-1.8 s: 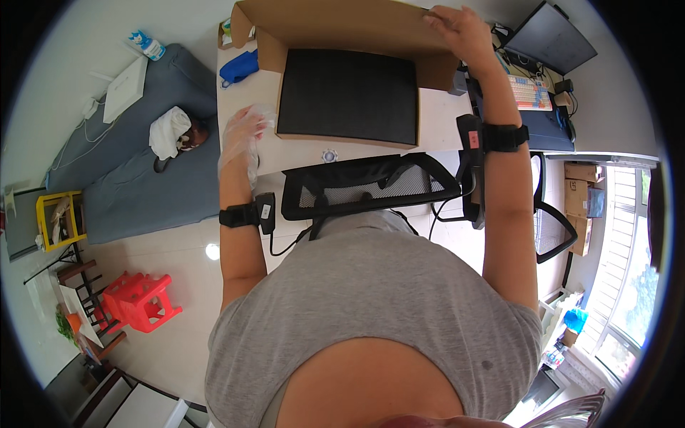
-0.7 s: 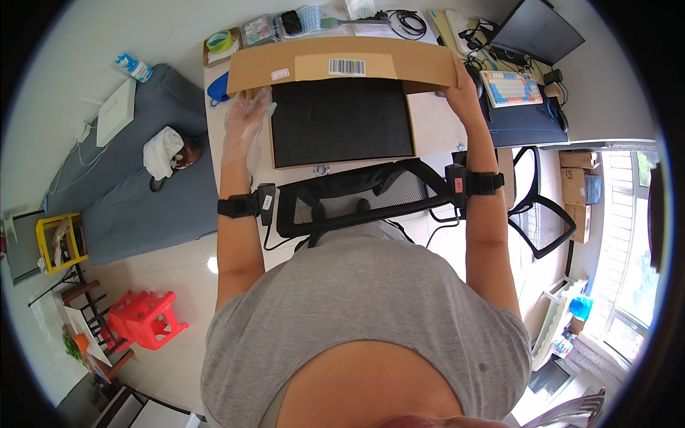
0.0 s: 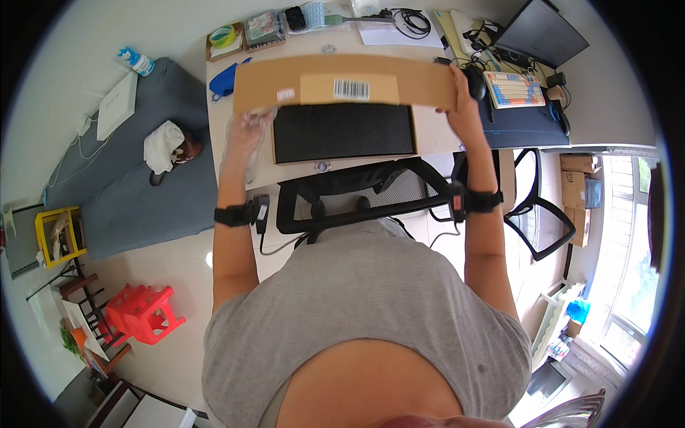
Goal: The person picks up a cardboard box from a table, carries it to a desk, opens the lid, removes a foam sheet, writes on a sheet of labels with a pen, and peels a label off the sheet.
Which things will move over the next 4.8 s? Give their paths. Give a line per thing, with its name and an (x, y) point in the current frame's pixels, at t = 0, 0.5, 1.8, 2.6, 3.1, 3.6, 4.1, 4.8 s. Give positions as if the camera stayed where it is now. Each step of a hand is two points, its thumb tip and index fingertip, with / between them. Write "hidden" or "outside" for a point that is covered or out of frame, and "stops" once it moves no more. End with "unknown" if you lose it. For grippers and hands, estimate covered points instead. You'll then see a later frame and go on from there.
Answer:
brown cardboard box: (344, 107) (342, 103) (325, 109) (323, 108) (323, 103) (322, 94) stops
left hand: (264, 116)/(259, 103) (263, 114)/(258, 111) (277, 152)/(266, 140) (284, 165)/(271, 142) (276, 164)/(270, 155) (275, 153)/(267, 151) (256, 148)/(251, 136) (229, 160)/(231, 160)
right hand: (448, 103)/(456, 67) (441, 100)/(439, 70) (398, 133)/(402, 118) (394, 132)/(401, 111) (393, 126)/(399, 111) (391, 132)/(396, 124) (390, 145)/(397, 150) (357, 180)/(359, 168)

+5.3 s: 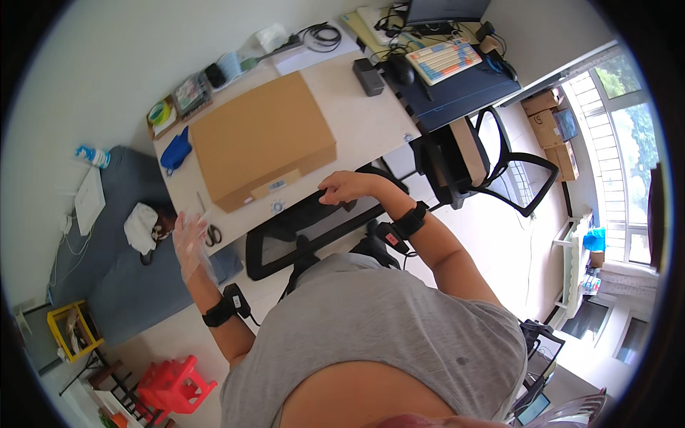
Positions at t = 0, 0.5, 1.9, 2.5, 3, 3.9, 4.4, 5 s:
blue and white label sheets: (229, 66) (229, 66) (229, 66) (223, 66) (246, 73) (328, 105) (348, 95) (295, 123)
left hand: (192, 217)/(183, 212) (273, 170)/(254, 169) (263, 169)/(263, 188) (264, 175)/(265, 191) (266, 145)/(258, 158) (301, 138)/(290, 139) (323, 111)/(312, 115) (281, 141)/(275, 146)
right hand: (323, 202)/(323, 194) (396, 144)/(389, 139) (240, 93)/(231, 91) (237, 81)/(229, 70) (267, 50)/(258, 54) (346, 83)/(337, 84) (368, 83)/(358, 80) (419, 95)/(424, 92)

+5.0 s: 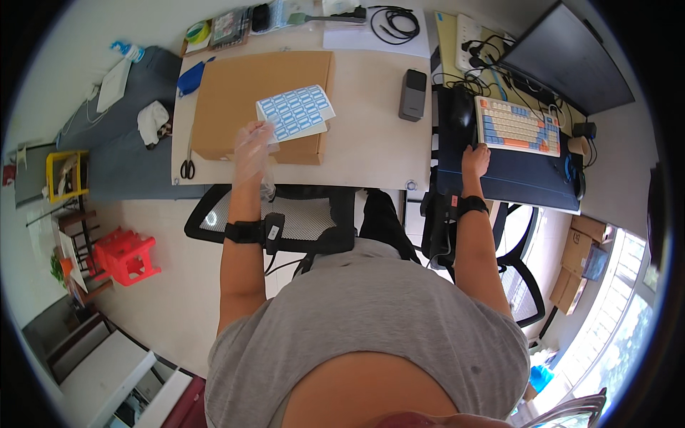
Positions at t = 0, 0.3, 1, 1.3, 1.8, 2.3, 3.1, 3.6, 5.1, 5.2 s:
blue and white label sheets: (294, 113) (284, 118) (273, 119) (282, 117) stops
black pen: (474, 139) (470, 138) (402, 99) (342, 100) (308, 117) (306, 126) stops
left hand: (271, 126)/(269, 124) (261, 129)/(261, 130) (254, 126)/(254, 128) (260, 125)/(259, 128) (261, 124)/(260, 128) (267, 128)/(260, 131) stops
right hand: (470, 145)/(478, 146) (466, 147)/(472, 149) (411, 101)/(394, 92) (338, 106)/(339, 109) (300, 123)/(302, 121) (302, 129)/(304, 127) stops

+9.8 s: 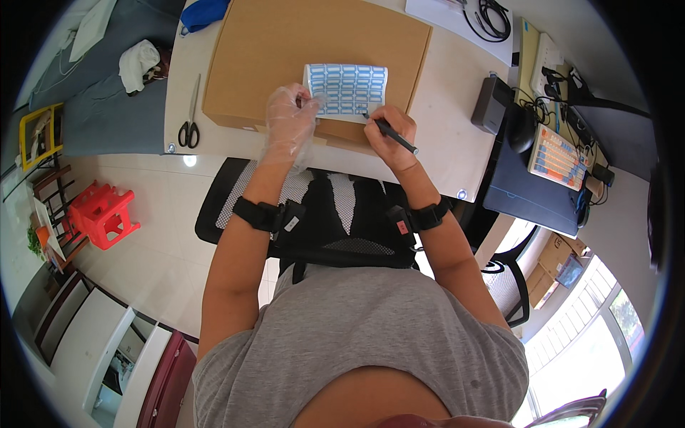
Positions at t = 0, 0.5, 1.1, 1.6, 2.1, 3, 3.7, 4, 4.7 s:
blue and white label sheets: (346, 91) (346, 91) (345, 90) (345, 91) (342, 91) (318, 87) (317, 98) (323, 101) (331, 84)
black pen: (391, 133) (393, 131) (392, 132) (397, 131) (441, 122) (531, 185) (534, 174) (544, 198) (544, 198)
left hand: (324, 101)/(312, 101) (323, 99)/(312, 103) (321, 100)/(311, 101) (320, 100)/(308, 102) (319, 100)/(304, 102) (287, 111)/(276, 105) (290, 121)/(280, 118) (292, 126)/(282, 119) (267, 115)/(256, 97)
right hand: (373, 121)/(377, 120) (373, 121)/(377, 120) (376, 120)/(378, 120) (377, 122)/(381, 121) (414, 104)/(412, 103) (521, 170)/(517, 178) (525, 170)/(518, 174) (527, 145)/(524, 144) (404, 118)/(391, 121)

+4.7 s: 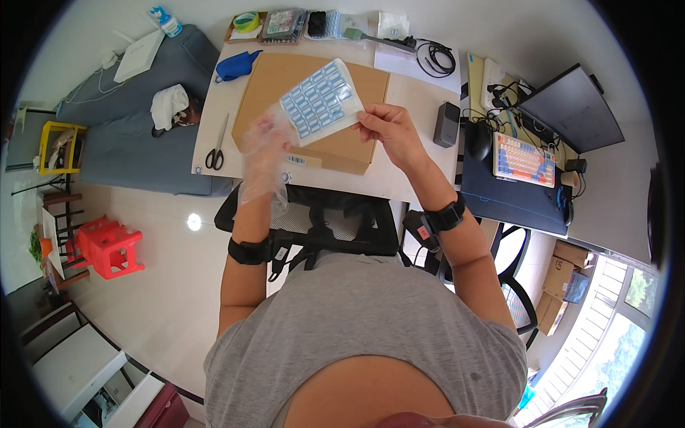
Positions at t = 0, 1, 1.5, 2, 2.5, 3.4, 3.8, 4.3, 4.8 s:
blue and white label sheets: (320, 103) (330, 146) (328, 144) (326, 150) (331, 169) (327, 165) (327, 165) (326, 166) (328, 171)
left hand: (282, 125)/(275, 117) (300, 117)/(301, 118) (293, 117)/(297, 119) (293, 124)/(298, 124) (314, 134)/(316, 129) (316, 135)/(312, 120) (312, 135)/(309, 109) (315, 136)/(311, 109) (318, 139)/(315, 112)
right hand: (361, 114)/(355, 119) (375, 89)/(373, 81) (351, 112)/(346, 114) (349, 125)/(346, 129) (339, 133)/(339, 138) (349, 148)/(340, 138) (343, 148)/(331, 132) (339, 148)/(336, 136) (343, 144)/(342, 141)

